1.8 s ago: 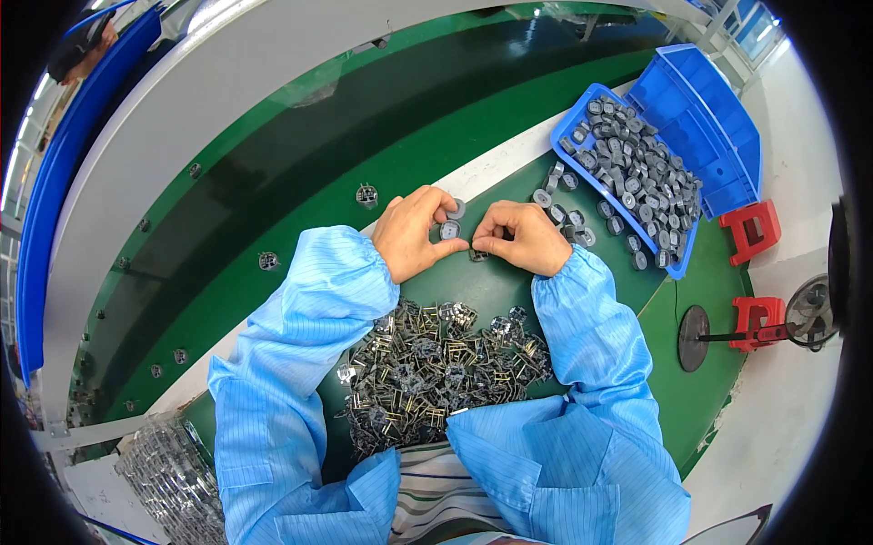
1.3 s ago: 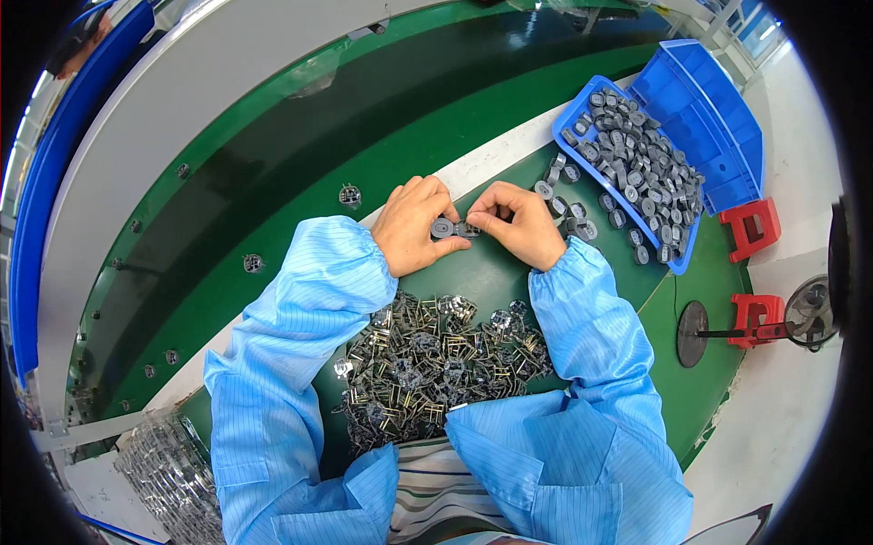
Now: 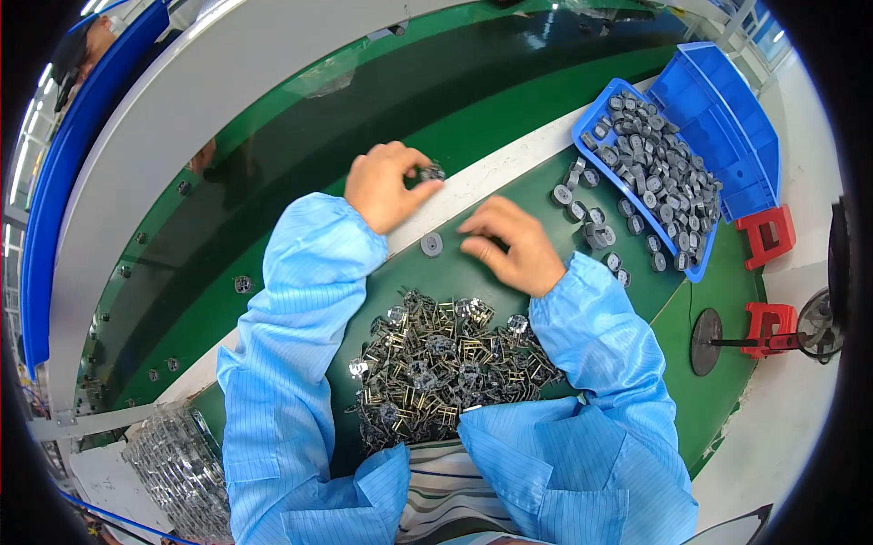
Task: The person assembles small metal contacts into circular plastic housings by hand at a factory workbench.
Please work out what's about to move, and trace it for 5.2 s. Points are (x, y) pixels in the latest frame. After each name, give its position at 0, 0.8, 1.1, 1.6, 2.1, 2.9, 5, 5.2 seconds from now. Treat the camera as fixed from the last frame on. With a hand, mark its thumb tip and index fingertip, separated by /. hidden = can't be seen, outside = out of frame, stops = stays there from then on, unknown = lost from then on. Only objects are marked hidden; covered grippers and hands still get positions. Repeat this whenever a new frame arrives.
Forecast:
round grey plastic housing: (431, 173) (269, 262) stops
round grey plastic housing: (431, 244) (431, 244) (470, 247) (467, 230) (466, 231) (480, 243) (376, 195) (376, 195)
round grey plastic housing: hidden hidden (495, 203) (488, 204) (488, 204) (488, 204) (475, 221) (478, 224)
pronged metal contact: (431, 172) (269, 261) stops
pronged metal contact: hidden hidden hidden hidden (478, 297) (507, 246) (376, 193) (376, 193)
left hand: (438, 190)/(428, 175) (484, 255)/(496, 226) (476, 265)/(483, 235) (475, 257)/(481, 224) (471, 250)/(480, 222) (485, 268)/(483, 234) (476, 237)/(478, 211) (479, 237)/(487, 213)
right hand: (468, 247)/(471, 231) (567, 211)/(566, 199) (512, 238)/(509, 226) (488, 302)/(480, 293) (487, 298)/(481, 294) (510, 237)/(508, 229) (495, 235)/(496, 214) (494, 232)/(498, 220)

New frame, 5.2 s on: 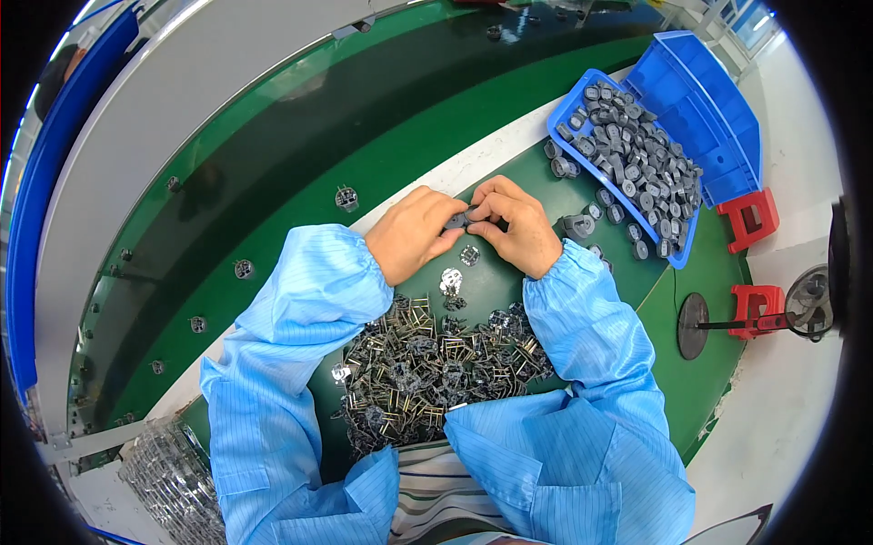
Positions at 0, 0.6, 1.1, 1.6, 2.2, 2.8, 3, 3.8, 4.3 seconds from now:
round grey plastic housing: (454, 221) (437, 230) (436, 233) (436, 231) (413, 238) (424, 235) (446, 235) (449, 234) hidden
round grey plastic housing: (471, 215) (452, 223) (455, 231) (455, 232) (430, 194) (247, 263) stops
pronged metal contact: (469, 255) (469, 255) (468, 234) (458, 233) (435, 192) (247, 263) stops
pronged metal contact: (452, 279) (452, 279) (452, 279) (452, 279) (453, 280) (470, 237) (477, 229) (449, 231) hidden
left hand: (456, 234)/(464, 210) (432, 213)/(433, 204) (453, 243)/(451, 218) (456, 246)/(450, 220) (436, 211)/(429, 190) (427, 262)/(434, 227) (452, 253)/(441, 215) (454, 248)/(447, 223) (410, 195)/(409, 147)
right hand: (471, 228)/(475, 216) (457, 238)/(461, 226) (469, 235)/(470, 227) (463, 223)/(469, 217) (458, 276)/(462, 269) (472, 230)/(479, 224) (478, 220)/(485, 216) (464, 229)/(469, 215) (534, 232)/(530, 204)

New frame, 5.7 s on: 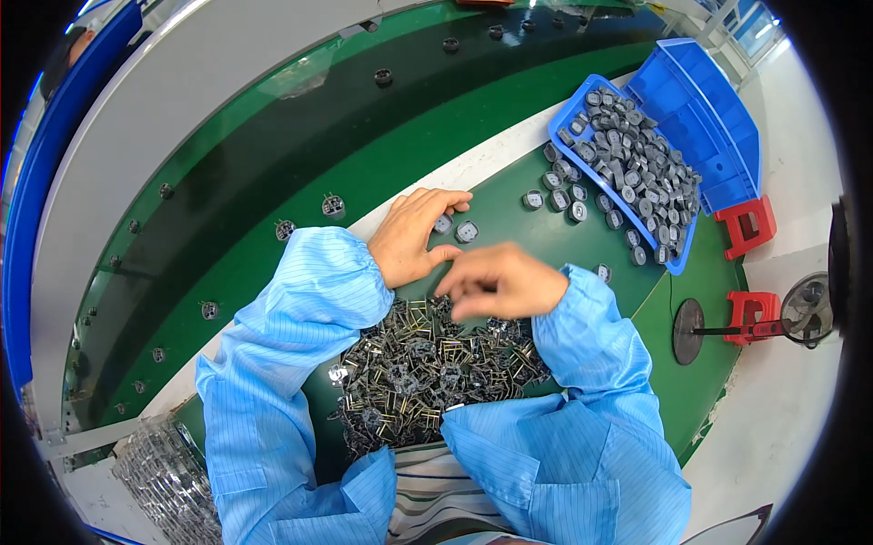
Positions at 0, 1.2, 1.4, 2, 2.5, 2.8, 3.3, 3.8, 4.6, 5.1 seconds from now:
round grey plastic housing: (467, 232) (450, 226) (450, 225) (453, 228) (450, 231) (450, 231) (417, 181) (337, 198) stops
round grey plastic housing: (442, 223) (430, 233) (430, 231) (432, 232) (433, 233) (425, 237) (413, 242) (411, 243) (456, 238) (453, 239)
pronged metal contact: hidden (484, 222) (478, 235) (493, 220) (451, 230) (448, 230) (417, 180) (337, 196) stops
pronged metal contact: hidden (477, 218) (472, 231) (470, 254) (470, 254) (470, 254) (472, 255) (478, 240) (473, 235) (454, 239)
left hand: (457, 253)/(469, 201) (458, 241)/(450, 210) (455, 242)/(447, 217) (455, 244)/(449, 218) (458, 249)/(450, 221) (457, 248)/(452, 222) (424, 201)/(414, 180) (408, 257)/(424, 223) (457, 253)/(447, 225) (460, 255)/(447, 227)
right hand: (455, 306)/(448, 286) (489, 215)/(494, 211) (485, 225)/(491, 218) (492, 213)/(499, 208) (464, 221)/(468, 216) (465, 224)/(470, 220) (479, 260)/(471, 242) (482, 240)/(476, 230) (481, 231)/(491, 223) (466, 231)/(474, 226)

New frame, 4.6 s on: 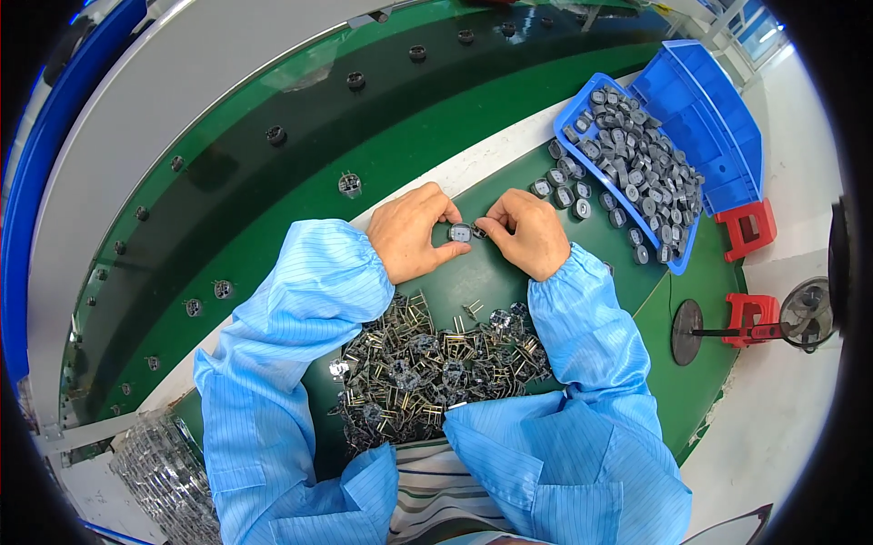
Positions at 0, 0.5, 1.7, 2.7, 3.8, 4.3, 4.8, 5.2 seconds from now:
round grey plastic housing: (460, 233) (458, 234) (303, 215) stops
round grey plastic housing: hidden hidden (441, 220) (444, 220) (458, 232) (458, 232) (384, 164) (362, 178)
round grey plastic housing: hidden hidden hidden hidden hidden hidden (535, 165) (456, 217)
pronged metal contact: (477, 230) (459, 234) (303, 214) stops
pronged metal contact: hidden hidden hidden (486, 203) (459, 230) (458, 231) (384, 163) (362, 175)
left hand: (460, 248)/(450, 220) (463, 251)/(451, 222) (455, 240)/(453, 209) (450, 231)/(448, 200) (456, 246)/(450, 220) (456, 247)/(453, 222) (395, 177)/(386, 145) (456, 235)/(462, 205)
right hand: (484, 227)/(494, 219) (470, 227)/(478, 221) (483, 222)/(476, 206) (487, 218)/(490, 204) (467, 223)/(473, 219) (468, 225)/(472, 219) (534, 187)/(540, 175) (475, 259)/(475, 248)

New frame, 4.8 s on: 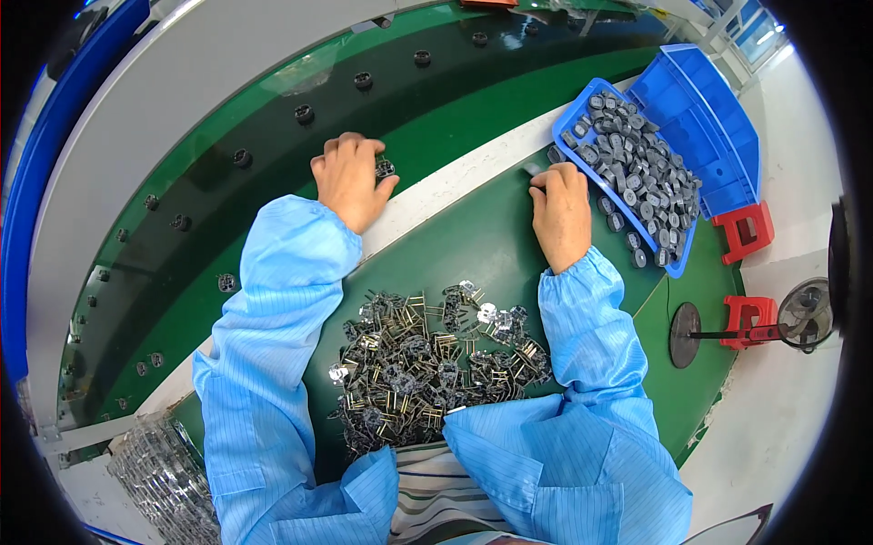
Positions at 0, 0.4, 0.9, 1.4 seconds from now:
round grey plastic housing: (385, 169) (363, 182) stops
round grey plastic housing: (533, 170) (455, 222) stops
pronged metal contact: (385, 168) (363, 180) stops
pronged metal contact: hidden hidden (452, 303) (473, 238)
left hand: (395, 181)/(386, 149) (455, 239)/(461, 209) stops
right hand: (533, 192)/(538, 180) (474, 263)/(474, 253) (460, 306)/(456, 292) (483, 242)/(483, 242)

